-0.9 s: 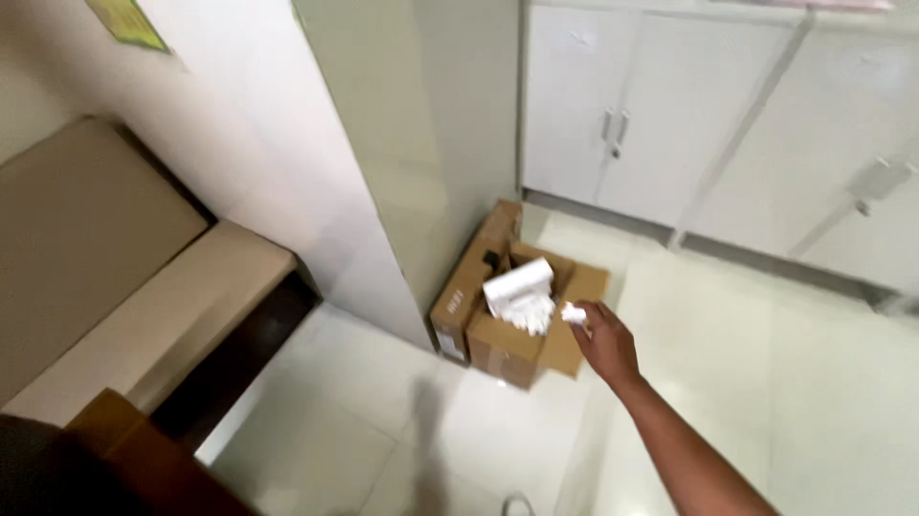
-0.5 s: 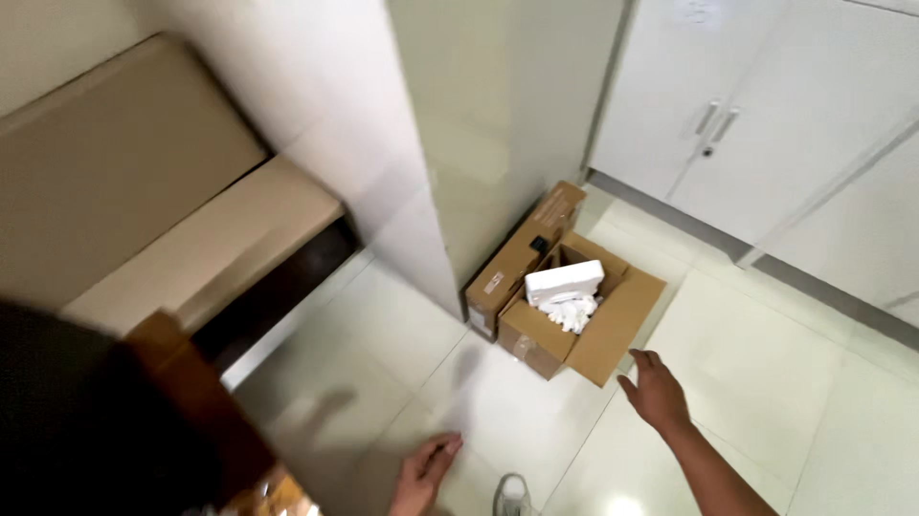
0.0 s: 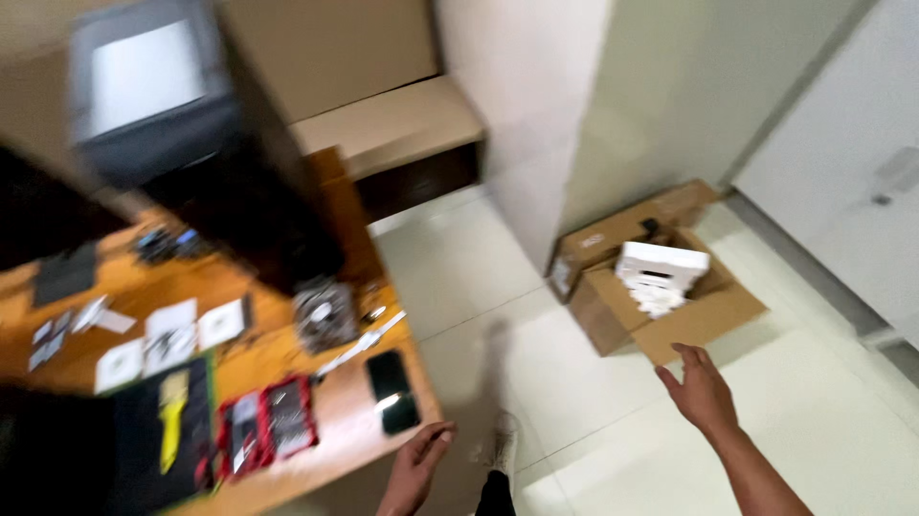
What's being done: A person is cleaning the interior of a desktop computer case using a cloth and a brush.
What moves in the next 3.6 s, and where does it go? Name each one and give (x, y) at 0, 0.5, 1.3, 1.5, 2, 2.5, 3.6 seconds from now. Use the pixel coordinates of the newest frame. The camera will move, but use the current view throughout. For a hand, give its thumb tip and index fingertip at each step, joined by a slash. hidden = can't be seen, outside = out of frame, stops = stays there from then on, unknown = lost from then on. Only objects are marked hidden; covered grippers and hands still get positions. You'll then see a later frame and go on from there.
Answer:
open black computer case with colored cables: (50, 451) (50, 451) (50, 451) (50, 451) (50, 451) (16, 425) outside
left hand: (449, 436)/(457, 429) outside outside outside outside outside outside
right hand: (660, 367)/(674, 343) (471, 393)/(479, 362) (33, 492)/(38, 445) outside/(4, 355) outside (48, 494)/(56, 475) outside/(121, 506)

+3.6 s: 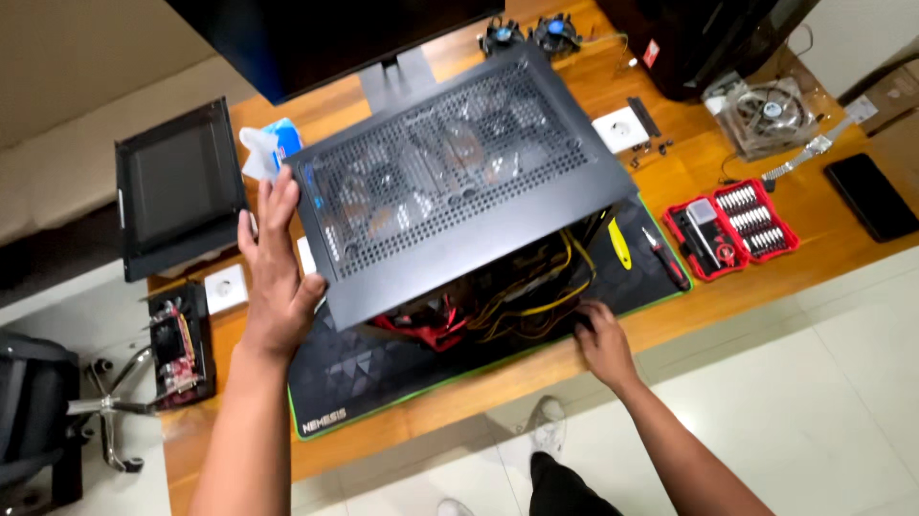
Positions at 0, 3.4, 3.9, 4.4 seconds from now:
left hand: (324, 290)/(295, 187) (425, 380)/(432, 363) (432, 402)/(437, 361) (419, 327)/(408, 312)
right hand: (576, 322)/(572, 306) (373, 402)/(394, 375) (534, 436)/(523, 426) (566, 252)/(561, 242)

